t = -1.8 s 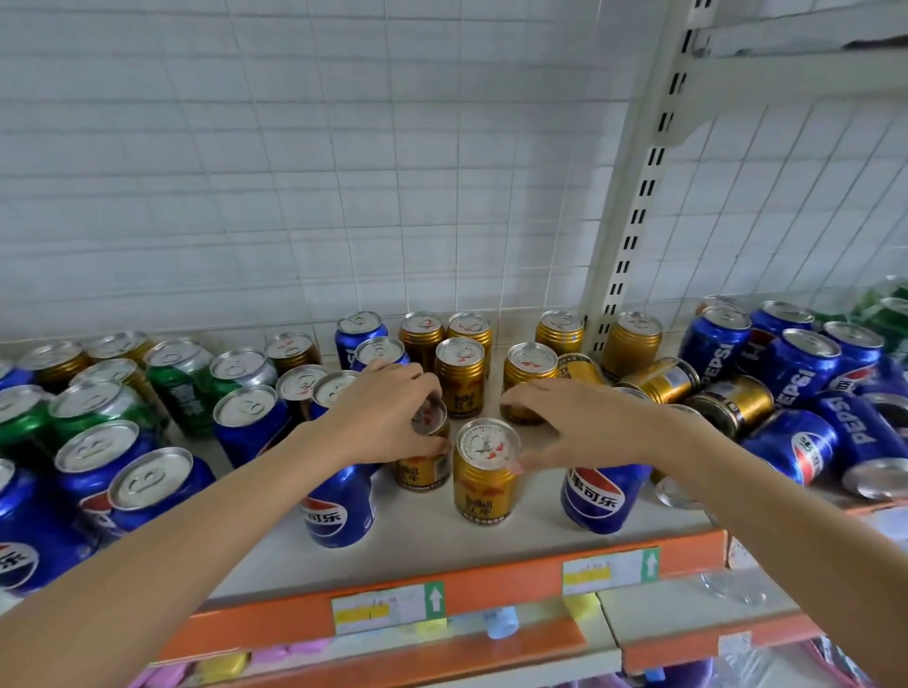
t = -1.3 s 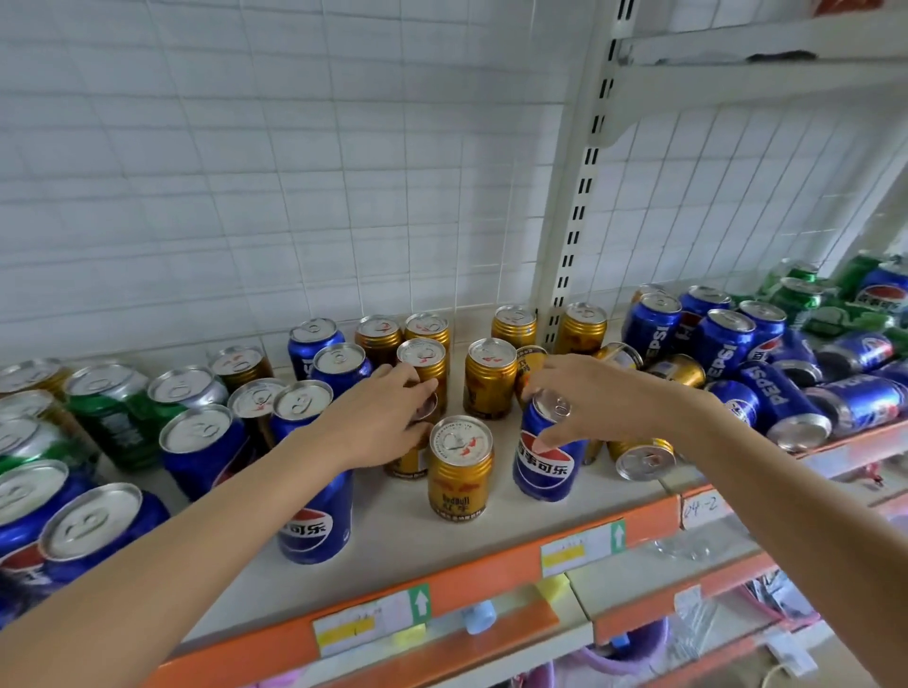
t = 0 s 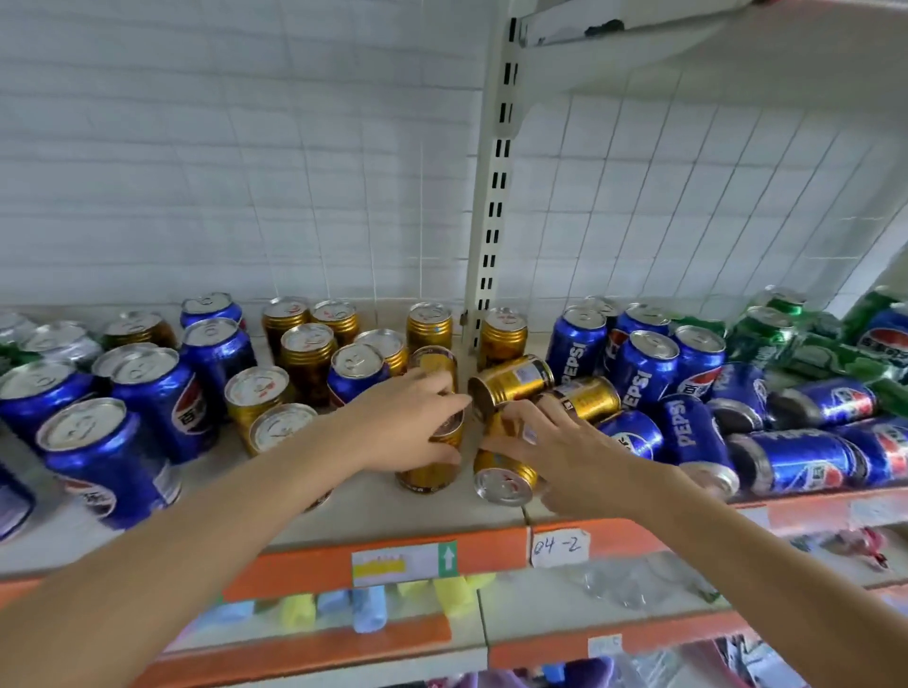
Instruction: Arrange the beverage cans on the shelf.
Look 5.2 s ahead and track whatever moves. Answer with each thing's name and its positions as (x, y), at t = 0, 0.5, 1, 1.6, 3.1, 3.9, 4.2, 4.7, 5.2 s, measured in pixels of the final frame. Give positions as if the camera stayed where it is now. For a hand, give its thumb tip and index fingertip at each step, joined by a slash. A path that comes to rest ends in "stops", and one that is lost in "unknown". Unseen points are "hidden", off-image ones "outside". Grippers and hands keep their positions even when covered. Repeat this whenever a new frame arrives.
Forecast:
gold Red Bull can: (430, 451) (371, 473) (367, 461) stops
gold Red Bull can: (506, 461) (500, 445) (509, 451) (514, 458) (468, 442) (470, 442) (470, 442) (460, 430) (460, 430)
gold Red Bull can: (433, 367) (433, 367) (447, 391) (442, 390) (427, 372) stops
gold Red Bull can: (512, 383) (512, 383) (512, 383) (493, 381) (481, 365) stops
gold Red Bull can: (585, 400) (585, 400) (585, 400) (585, 400) (532, 400) (546, 396) stops
blue Pepsi can: (631, 434) (631, 434) (631, 434) (631, 434) (631, 434) (631, 434) (580, 465) (609, 439) (624, 439)
left hand: (474, 447)/(489, 381) (432, 436)/(430, 402) (465, 380)/(451, 375) (468, 394)/(459, 353) (502, 449)/(508, 388) (502, 445)/(516, 382) (502, 447)/(515, 389) (605, 460)/(619, 377) (650, 440)/(627, 364)
right hand: (554, 500)/(486, 445) (486, 466)/(486, 401) (499, 439)/(497, 406) (487, 404)/(472, 360) (534, 426)/(542, 368) (574, 467)/(581, 377) (589, 496)/(577, 412) (587, 456)/(620, 447) (703, 415)/(711, 414)

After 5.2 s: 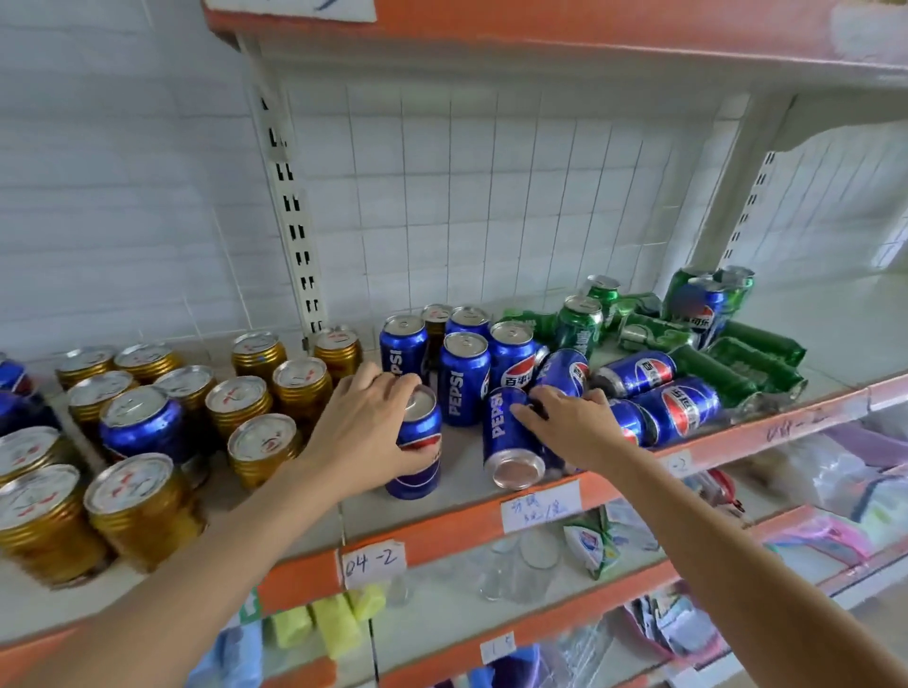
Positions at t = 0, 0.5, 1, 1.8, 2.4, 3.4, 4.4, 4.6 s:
blue Pepsi can: (511, 437) (505, 441) (502, 420) (474, 429) (482, 423) stops
blue Pepsi can: (613, 424) (600, 431) (589, 437) (527, 413) (532, 432) (539, 402) stops
blue Pepsi can: (674, 410) (674, 410) (674, 410) (674, 410) (668, 416) (704, 396) (620, 335) (645, 337)
left hand: (444, 439)/(425, 368) (540, 414)/(494, 381) (525, 437)/(487, 380) (504, 431)/(480, 352) (585, 400)/(560, 369) (666, 374)/(633, 340) (654, 382)/(614, 348) (664, 369)/(623, 337)
right hand: (513, 404)/(532, 402) (545, 401)/(529, 392) (600, 462)/(583, 391) (514, 429)/(507, 356) (669, 433)/(639, 384) (721, 407)/(695, 360) (621, 369)/(619, 319) (638, 358)/(643, 325)

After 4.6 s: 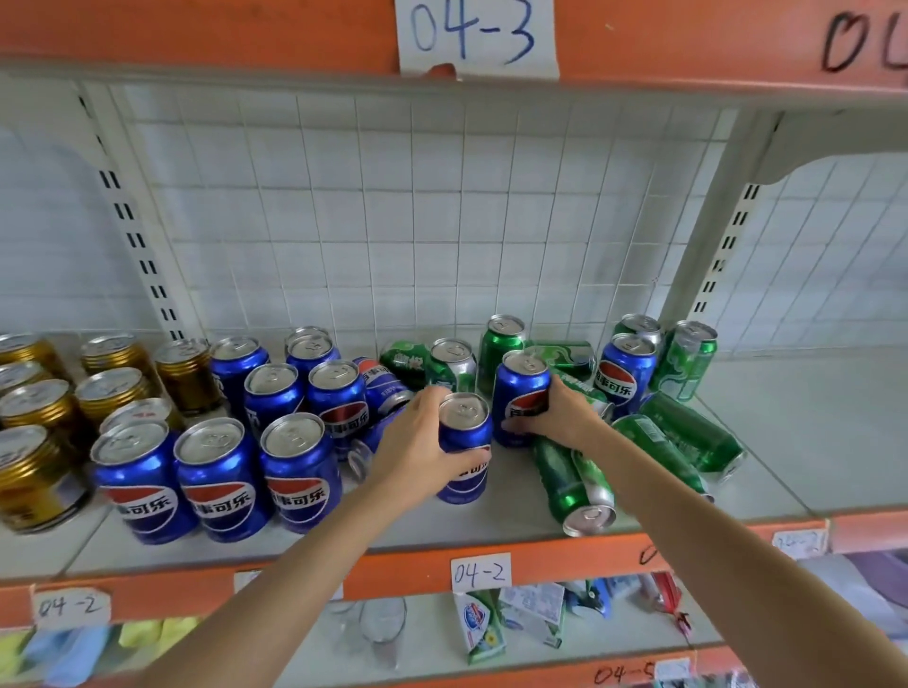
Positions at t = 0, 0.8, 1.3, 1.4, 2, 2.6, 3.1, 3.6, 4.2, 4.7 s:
blue Pepsi can: (521, 399) (526, 375) stops
blue Pepsi can: (463, 448) (489, 422) stops
blue Pepsi can: (372, 443) (423, 427) (421, 440) (423, 442) (432, 447) stops
green Sprite can: (404, 359) (404, 359) (404, 359) (404, 359) (404, 359) (404, 359) (404, 359) (404, 359) (417, 359) (423, 365)
green Sprite can: (573, 484) (578, 443) (566, 439) (556, 436) (548, 451) stops
left hand: (489, 448)/(455, 399) (441, 448)/(420, 400) (438, 442)/(414, 379) (441, 450)/(417, 390) (403, 323)/(404, 322) (409, 377)/(369, 375) (407, 361)/(386, 344) (388, 366)/(384, 343) (405, 366)/(412, 349) (424, 387)/(411, 377)
right hand: (499, 424)/(535, 382) (557, 434)/(569, 380) (548, 429)/(559, 376) (537, 430)/(545, 374) (447, 361)/(439, 338) stops

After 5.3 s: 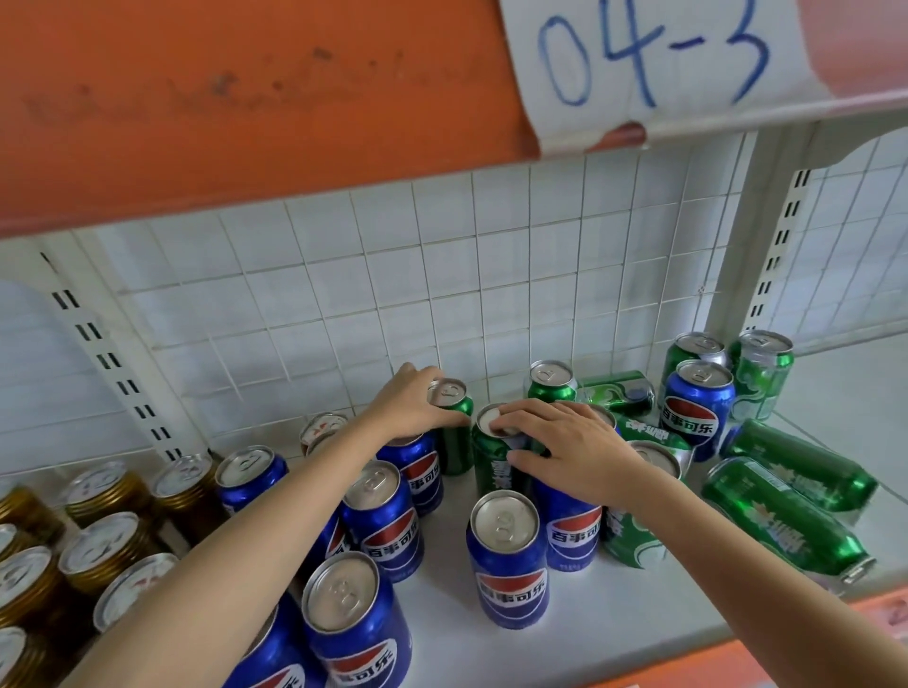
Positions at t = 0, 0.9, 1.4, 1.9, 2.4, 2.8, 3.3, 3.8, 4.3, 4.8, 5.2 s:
green Sprite can: (785, 519) (785, 519) (763, 512) (803, 498) (803, 498) (803, 498) (796, 482) (798, 469) stops
green Sprite can: (800, 465) (800, 465) (800, 465) (827, 481) (820, 456) (809, 428) (880, 445) stops
green Sprite can: (654, 437) (654, 437) (654, 437) (654, 437) (654, 437) (654, 437) (654, 437) (662, 456) (717, 455) (699, 459) (699, 459)
left hand: (471, 418)/(450, 385) (734, 479)/(694, 446) (674, 459)/(673, 456) (669, 461)/(673, 462) (665, 466)/(672, 465) (665, 470)/(673, 467) (676, 469)/(673, 471) (667, 493)/(679, 427) (764, 466)/(717, 414) (618, 367)/(601, 361) (590, 410)/(572, 388)
right hand: (502, 444)/(483, 412) (775, 486)/(753, 465) (770, 554)/(726, 459) (824, 455)/(784, 413) (824, 461)/(807, 403) (792, 414)/(773, 366) (773, 488)/(733, 413) (730, 390)/(706, 361) (744, 383)/(707, 354) stops

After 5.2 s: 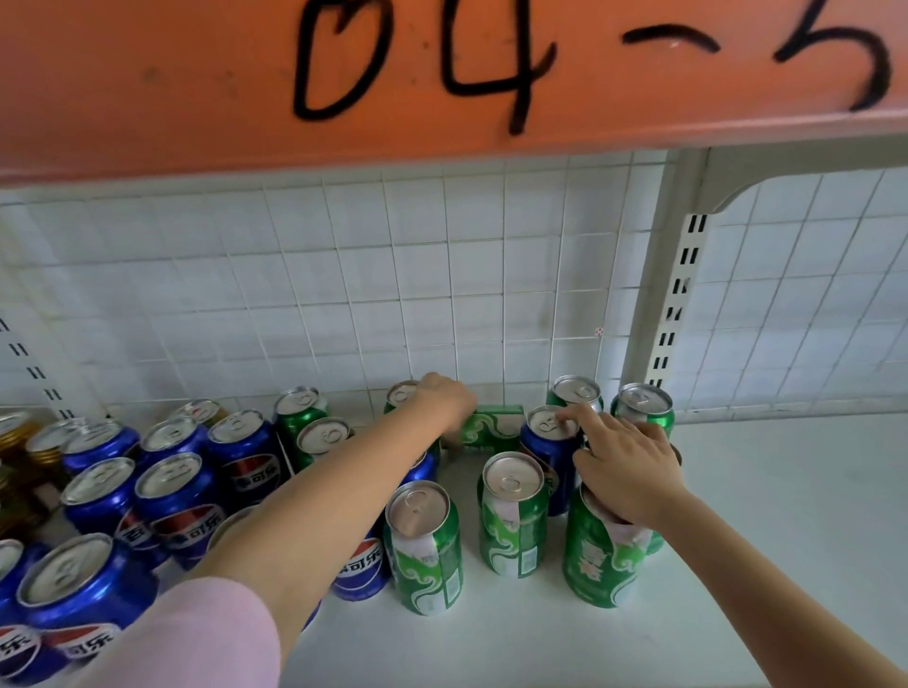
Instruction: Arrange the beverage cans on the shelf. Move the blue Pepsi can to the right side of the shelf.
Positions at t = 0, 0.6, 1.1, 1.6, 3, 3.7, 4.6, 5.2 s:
blue Pepsi can: (420, 465) (420, 465) (420, 465) (420, 465) (405, 454) (644, 603) outside outside
blue Pepsi can: (550, 454) (550, 454) (550, 454) (550, 454) (545, 434) outside hidden outside
green Sprite can: (487, 428) (465, 434) (481, 427) stops
left hand: (459, 440)/(453, 414) (485, 435)/(456, 405) (535, 454)/(523, 428) (449, 429)/(458, 413) (436, 440)/(420, 405) (619, 484)/(565, 419) outside outside
right hand: (580, 439)/(558, 401) (581, 442)/(558, 403) (587, 437)/(571, 413) (576, 440)/(571, 396) (528, 448)/(561, 387) outside unknown

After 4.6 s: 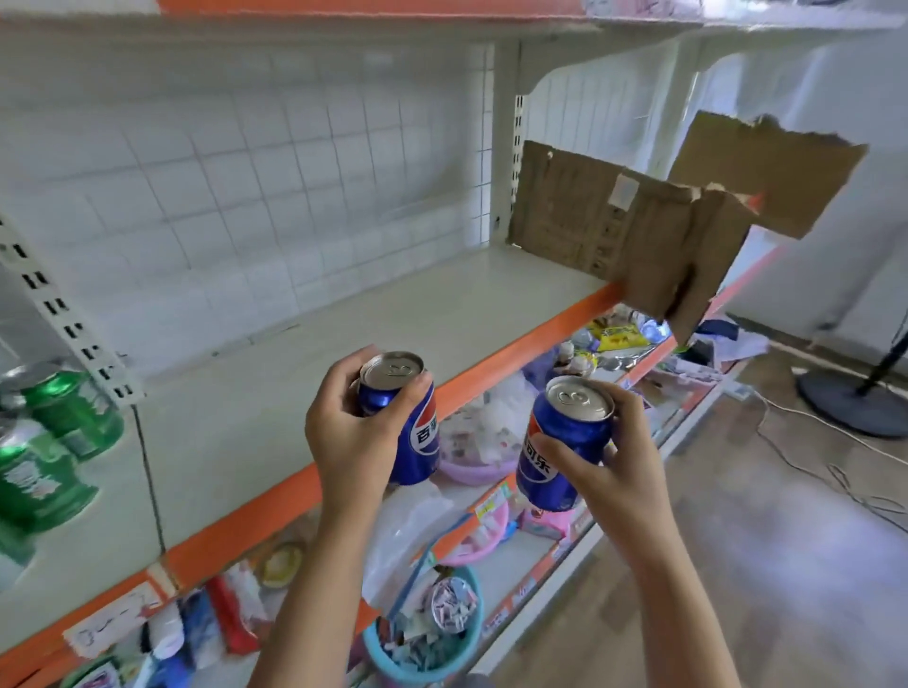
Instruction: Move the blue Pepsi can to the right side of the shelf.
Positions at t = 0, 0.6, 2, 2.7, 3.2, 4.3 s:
blue Pepsi can: (399, 418) (488, 273) (465, 242) (470, 238) (470, 238) hidden
blue Pepsi can: (563, 443) (566, 275) (498, 229) (499, 229) (499, 229) hidden
left hand: (426, 379)/(385, 352) (502, 258)/(468, 249) (476, 263)/(448, 247) (474, 294)/(449, 285) (474, 363)/(435, 382) outside
right hand: (534, 447)/(572, 389) (545, 292)/(566, 256) (495, 250)/(493, 227) (519, 277)/(503, 263) (517, 333)/(491, 325) outside

